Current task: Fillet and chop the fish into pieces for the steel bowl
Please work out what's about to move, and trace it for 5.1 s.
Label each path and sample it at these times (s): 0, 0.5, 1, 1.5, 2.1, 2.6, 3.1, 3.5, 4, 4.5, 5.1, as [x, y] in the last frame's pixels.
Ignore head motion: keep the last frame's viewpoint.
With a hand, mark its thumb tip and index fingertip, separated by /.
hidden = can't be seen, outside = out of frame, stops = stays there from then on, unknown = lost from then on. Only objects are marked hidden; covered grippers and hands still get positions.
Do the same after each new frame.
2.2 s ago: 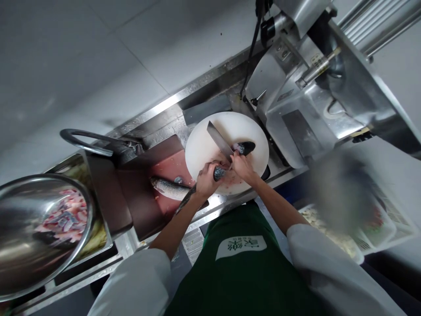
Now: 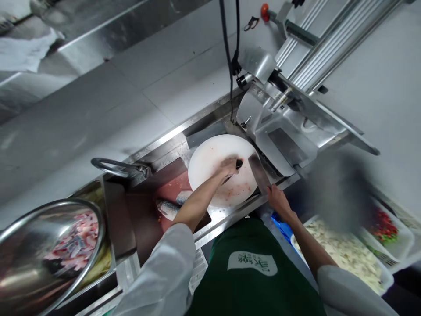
steel cleaver: [259, 174] [249, 169] [216, 177] [211, 177] [201, 175] [191, 176] [222, 159] [223, 161] [212, 164] [201, 171] [208, 176]
fish head: [235, 164] [196, 186] [200, 190] [202, 193] [199, 192] [198, 193] [207, 187] [210, 184] [200, 186] [202, 183] [197, 188]
left hand: [237, 171]/[237, 163] [202, 184]/[189, 180] [209, 193]/[202, 187] [209, 199]/[200, 189] [205, 196]/[203, 191] [204, 195]/[203, 191] [213, 194]/[213, 186] [212, 181]/[203, 180] [199, 185]/[198, 182] [195, 187]/[198, 186] [201, 184]/[192, 184]
right hand: [267, 189]/[268, 191] [258, 186]/[259, 186] [230, 191]/[228, 188] [229, 187]/[228, 187] [219, 184]/[219, 182] [205, 183]/[208, 184] [233, 166]/[236, 167] [234, 168]/[237, 169] [227, 176]/[228, 176] [215, 185]/[217, 186] [223, 185]/[225, 185]

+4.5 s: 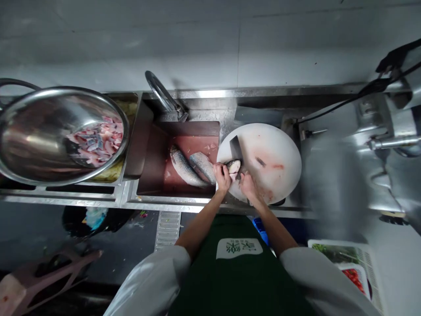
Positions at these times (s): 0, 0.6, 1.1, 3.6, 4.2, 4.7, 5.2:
steel cleaver: [237, 154] [241, 163] [287, 165] [283, 174] [283, 171] [282, 171] [257, 157]
fish head: [232, 167] [224, 168] [240, 154] [234, 156] [248, 165] stops
left hand: [225, 166]/[226, 167] [230, 166]/[222, 161] [235, 144]/[234, 143] [229, 162]/[243, 157] [248, 184]/[250, 178] [196, 187]/[199, 189] [249, 164]/[250, 161]
right hand: [242, 176]/[242, 177] [249, 182]/[249, 182] [292, 183]/[293, 184] [283, 190]/[283, 190] [286, 190]/[284, 191] [283, 188]/[282, 189] [259, 177]/[259, 177]

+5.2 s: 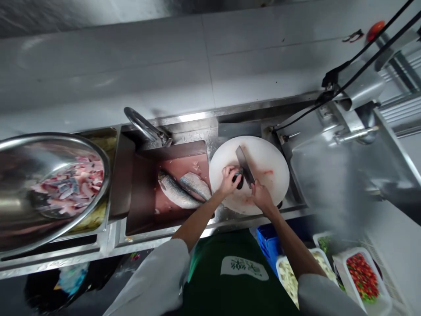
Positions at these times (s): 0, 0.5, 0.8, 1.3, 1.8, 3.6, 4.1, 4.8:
steel cleaver: [245, 166] [231, 165] [239, 175] [236, 173] [244, 182] stops
left hand: [240, 174]/[240, 171] [231, 175]/[233, 174] [234, 176]/[236, 174] [231, 175]/[234, 174] [263, 146]/[266, 128] unknown
right hand: [252, 185]/[252, 185] [243, 184]/[244, 184] [251, 195]/[252, 195] [250, 192]/[252, 192] [250, 193]/[253, 194] [250, 191]/[253, 191] [252, 190]/[249, 186] [252, 188]/[249, 183]

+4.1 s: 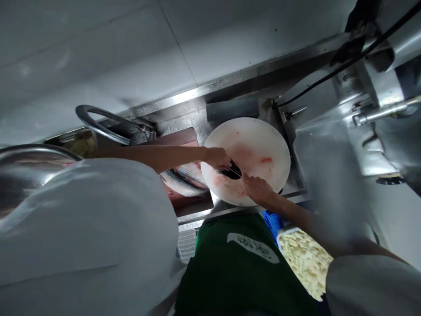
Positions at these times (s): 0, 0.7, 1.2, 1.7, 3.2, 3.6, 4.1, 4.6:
steel cleaver: [237, 170] [239, 171] [228, 161] [229, 167] [228, 162] [226, 163] [225, 154] [245, 153]
fish head: [232, 170] [232, 170] [229, 168] [225, 173] [230, 173] [231, 173] [231, 178] [233, 183]
left hand: [227, 172]/[224, 173] [245, 148]/[247, 137] [231, 171]/[226, 164] [215, 169]/[210, 162] [230, 177]/[223, 177] [234, 174]/[227, 174] [232, 177]/[225, 177] [238, 185]/[230, 179]
right hand: [248, 183]/[245, 178] [248, 179]/[245, 173] [245, 174]/[246, 175] [244, 180]/[245, 177] [247, 174]/[248, 173] [244, 174]/[245, 172] [244, 171]/[246, 167] [255, 165]/[256, 167]

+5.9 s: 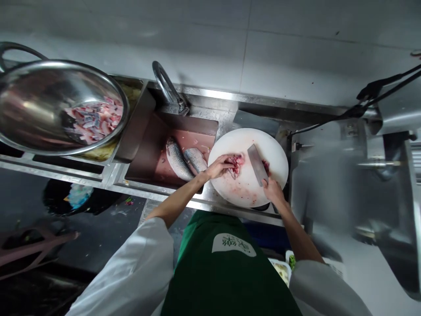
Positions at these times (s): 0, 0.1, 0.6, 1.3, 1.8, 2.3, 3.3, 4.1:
steel cleaver: [258, 166] [257, 166] [241, 148] [236, 133] [239, 143] [240, 140] [239, 142] [250, 150]
left hand: [229, 169]/[234, 166] [228, 169]/[234, 166] [218, 167]/[220, 167] [232, 167]/[229, 162] [233, 168]/[232, 164] [228, 167]/[229, 168] [227, 165]/[229, 163] [216, 163]/[221, 163]
right hand: [264, 181]/[265, 182] [263, 182]/[264, 182] [243, 167]/[243, 166] [241, 155]/[244, 156] [244, 159]/[246, 159] [242, 161]/[243, 164] [242, 160]/[241, 161] [243, 163]/[248, 169]

